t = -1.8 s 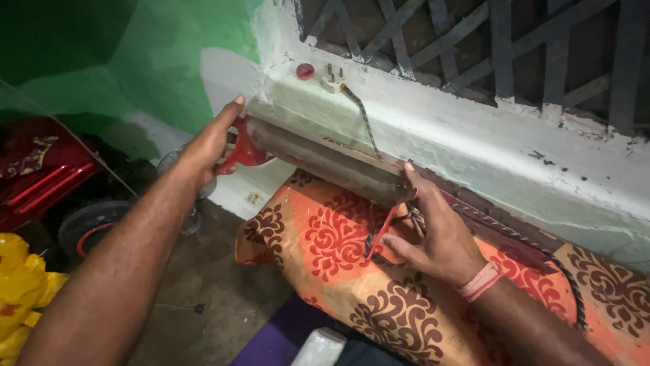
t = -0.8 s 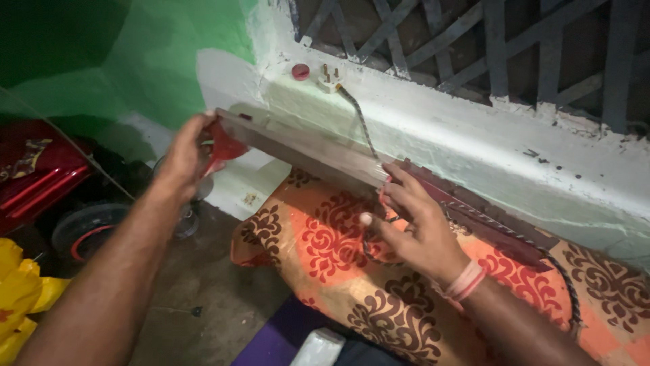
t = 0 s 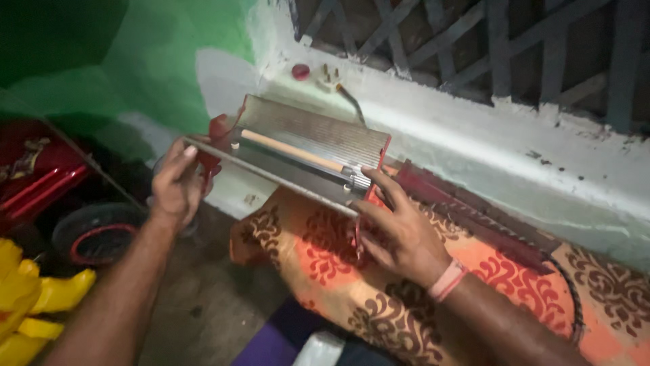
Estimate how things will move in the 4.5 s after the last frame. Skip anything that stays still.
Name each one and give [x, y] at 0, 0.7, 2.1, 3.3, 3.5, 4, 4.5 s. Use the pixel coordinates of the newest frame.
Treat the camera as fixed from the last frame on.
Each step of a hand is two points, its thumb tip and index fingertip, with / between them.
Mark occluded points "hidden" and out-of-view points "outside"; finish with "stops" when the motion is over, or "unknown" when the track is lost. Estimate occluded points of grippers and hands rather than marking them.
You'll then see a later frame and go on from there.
electric rod heater with metal reflector and red ends: [295, 161] [296, 156] [305, 162] [400, 189] [437, 202] [475, 230] [567, 263]
left hand: [189, 150]/[205, 142] [192, 167]/[209, 142] [207, 197]/[217, 138] [281, 168]/[275, 194] [314, 174]/[331, 173] [360, 181]/[376, 187] [388, 231]/[384, 224]
right hand: [363, 237]/[354, 206] [376, 232]/[366, 208] [395, 198]/[397, 167] [524, 222]/[517, 184] [559, 249]/[553, 199] [599, 305]/[603, 252] outside

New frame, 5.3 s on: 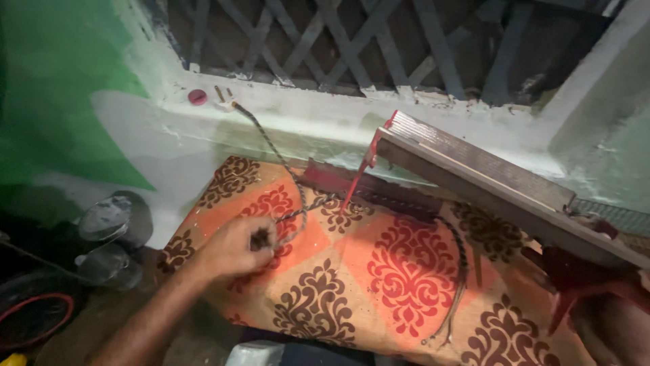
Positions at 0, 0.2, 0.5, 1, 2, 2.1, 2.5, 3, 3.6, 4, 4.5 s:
electric rod heater with metal reflector and red ends: [482, 193] [483, 195] [492, 202] [485, 207] [484, 208] [484, 208] [481, 209] [480, 211] stops
left hand: [271, 253]/[268, 249] [276, 248]/[273, 243] [251, 206]/[249, 202] [251, 229]/[250, 215] [151, 231]/[152, 214] [141, 240]/[140, 227] [215, 209]/[213, 201] [231, 213]/[239, 202] [219, 211]/[227, 203] [177, 202]/[182, 192] [236, 188]/[235, 185]
right hand: [566, 271]/[577, 241] [559, 266]/[571, 237] [560, 267]/[571, 237] [561, 272]/[571, 241] [565, 276]/[571, 244] [565, 276]/[570, 244] [566, 278]/[571, 246] [564, 279]/[567, 247] [567, 280]/[568, 247] [569, 281]/[569, 248] [574, 286]/[573, 252]

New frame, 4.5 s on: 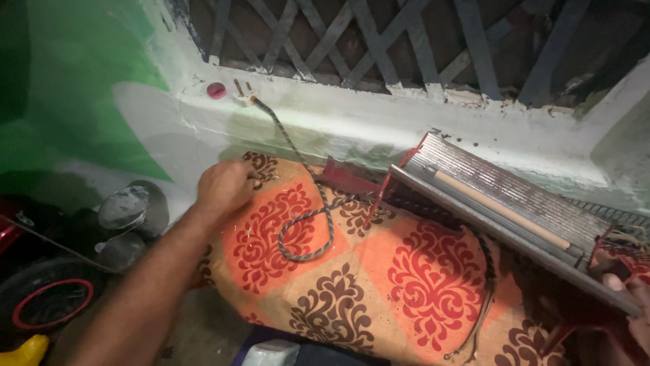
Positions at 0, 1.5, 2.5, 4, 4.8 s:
electric rod heater with metal reflector and red ends: [503, 212] [485, 215] [497, 220] [481, 232] [485, 235]
left hand: [256, 182]/[255, 178] [225, 169]/[226, 161] [398, 180]/[400, 166] [369, 230]/[369, 187] [371, 239]/[370, 182]
right hand: [609, 295]/[610, 260] [615, 285]/[618, 266] [607, 282]/[593, 261] [621, 292]/[610, 242] [614, 285]/[615, 266]

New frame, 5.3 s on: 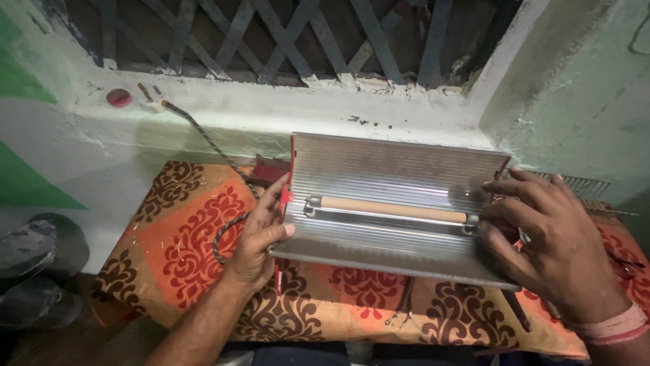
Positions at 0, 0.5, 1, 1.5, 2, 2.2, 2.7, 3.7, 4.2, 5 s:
left hand: [293, 231]/[288, 178] [292, 221]/[286, 173] [293, 209]/[298, 190] [312, 214]/[310, 197] [294, 207]/[297, 197] [296, 206]/[297, 200] [293, 208]/[292, 202] [294, 213]/[294, 205] stops
right hand: [485, 232]/[488, 217] [489, 235]/[489, 213] [489, 236]/[488, 215] [486, 235]/[490, 220] [485, 234]/[491, 221] [487, 235]/[491, 222] [516, 211]/[517, 206] [514, 188]/[513, 181] [524, 236]/[518, 214] [490, 237]/[492, 220]

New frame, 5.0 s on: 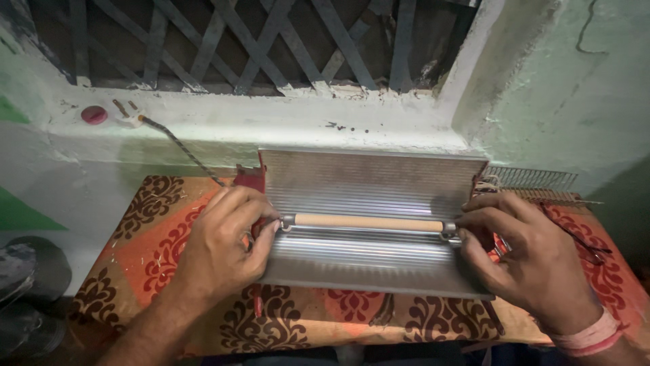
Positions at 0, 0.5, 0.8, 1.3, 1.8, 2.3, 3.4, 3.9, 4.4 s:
left hand: [273, 226]/[271, 220] [272, 226]/[270, 217] [270, 224]/[271, 214] [272, 224]/[270, 214] [274, 224]/[272, 212] [263, 197]/[258, 190] [242, 184]/[237, 165] [296, 218]/[294, 213] [277, 226]/[280, 214]

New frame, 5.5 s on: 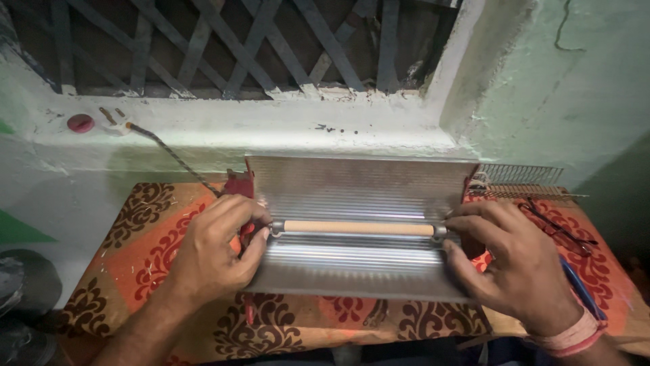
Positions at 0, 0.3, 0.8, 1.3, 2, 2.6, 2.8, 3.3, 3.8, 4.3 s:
left hand: [259, 232]/[262, 224] [261, 235]/[264, 223] [268, 239]/[273, 220] [266, 239]/[273, 220] [263, 236]/[269, 215] [269, 235]/[268, 214] [267, 234]/[263, 190] [263, 245]/[254, 211] [250, 237]/[247, 222] [263, 241]/[248, 192]
right hand: [448, 247]/[451, 226] [443, 250]/[445, 221] [441, 245]/[445, 225] [440, 248]/[441, 222] [450, 249]/[450, 224] [446, 246]/[450, 222] [448, 247]/[453, 225] [464, 244]/[473, 214] [471, 247]/[473, 232] [467, 244]/[474, 228]

